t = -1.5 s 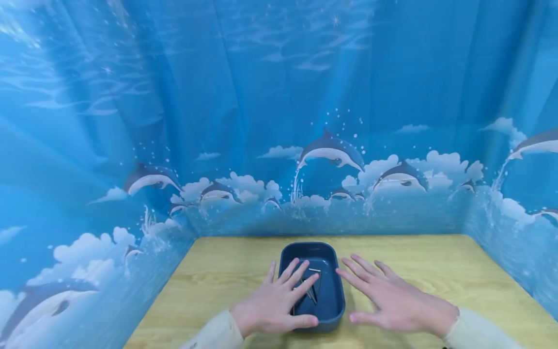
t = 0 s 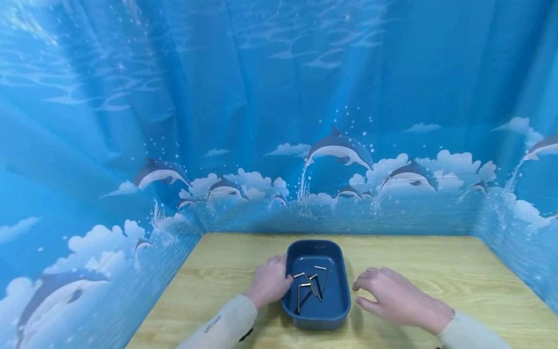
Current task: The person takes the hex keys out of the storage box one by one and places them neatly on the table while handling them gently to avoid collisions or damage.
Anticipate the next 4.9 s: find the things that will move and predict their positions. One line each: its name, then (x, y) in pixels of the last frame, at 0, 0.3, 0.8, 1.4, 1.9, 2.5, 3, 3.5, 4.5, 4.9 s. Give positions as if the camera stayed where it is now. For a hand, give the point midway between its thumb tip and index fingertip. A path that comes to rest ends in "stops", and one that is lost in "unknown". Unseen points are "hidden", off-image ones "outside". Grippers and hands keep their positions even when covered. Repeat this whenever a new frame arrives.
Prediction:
silver hex key: (309, 281) (309, 281) (309, 281) (309, 281) (308, 279) (306, 279) (310, 277) (314, 263) (360, 268) (365, 283)
right hand: (354, 296) (334, 288) (307, 267) (303, 270) (299, 272) (297, 273) (301, 267) (311, 255) (360, 260) (363, 271)

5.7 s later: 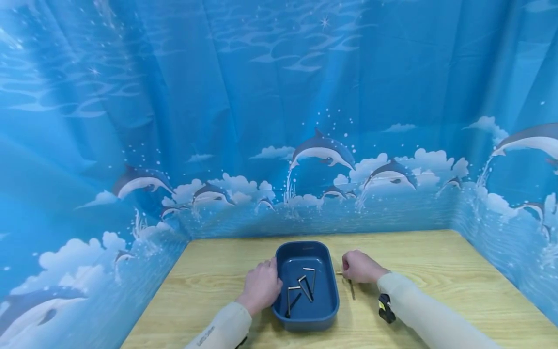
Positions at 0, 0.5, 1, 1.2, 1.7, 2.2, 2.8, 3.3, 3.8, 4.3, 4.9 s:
right hand: (347, 275) (346, 277) (344, 277) (345, 276) (346, 273) (340, 262) (307, 262) (294, 272) (300, 268) (306, 265) (307, 267)

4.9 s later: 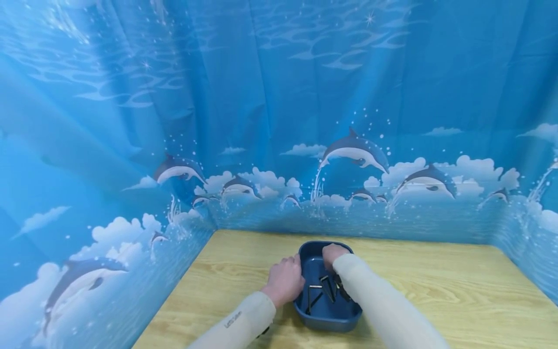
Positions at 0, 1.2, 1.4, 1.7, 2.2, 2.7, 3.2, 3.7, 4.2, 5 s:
silver hex key: (334, 275) (341, 269) (344, 269) (352, 269) (372, 272) (391, 283) (397, 294) (393, 293) (390, 292) (389, 291)
right hand: (330, 268) (337, 258) (340, 258) (351, 256) (374, 262) (391, 274) (394, 283) (390, 283) (387, 282) (384, 280)

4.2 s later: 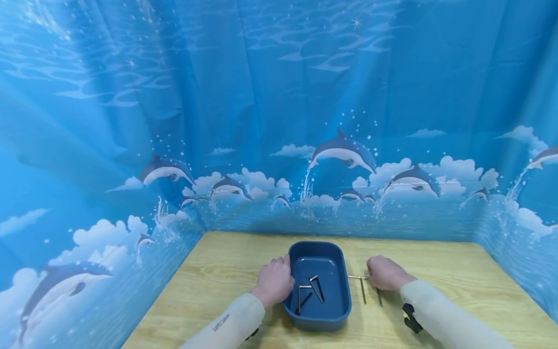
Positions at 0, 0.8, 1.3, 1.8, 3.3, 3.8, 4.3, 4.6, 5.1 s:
right hand: (375, 280) (372, 278) (371, 277) (360, 271) (310, 276) (303, 280) stops

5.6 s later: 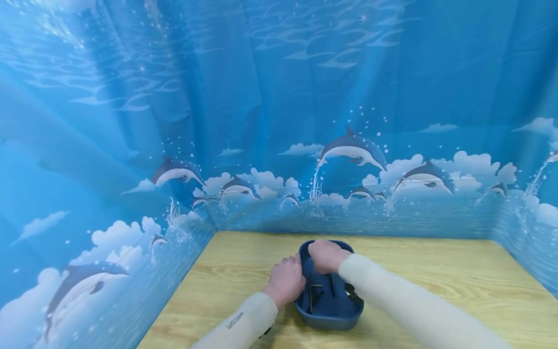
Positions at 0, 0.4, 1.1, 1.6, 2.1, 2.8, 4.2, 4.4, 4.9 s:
silver hex key: (334, 273) (338, 272) (365, 271) (385, 277) (404, 287) (407, 290) (402, 287) stops
right hand: (314, 266) (326, 264) (359, 262) (384, 273) (400, 280) (400, 282) (394, 279) (393, 279) (382, 272)

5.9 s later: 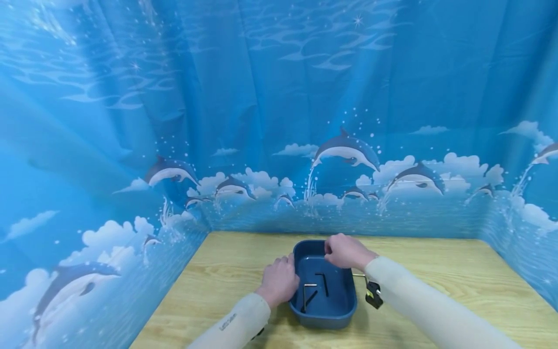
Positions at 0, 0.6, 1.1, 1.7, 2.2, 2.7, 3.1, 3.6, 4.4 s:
black hex key: (324, 281) (324, 281) (324, 281) (326, 282) (327, 283) (326, 277) (330, 271) (349, 266) (396, 280)
right hand: (326, 260) (323, 264) (324, 271) (316, 273) (315, 270) (315, 263) (325, 260) (347, 254) (394, 271)

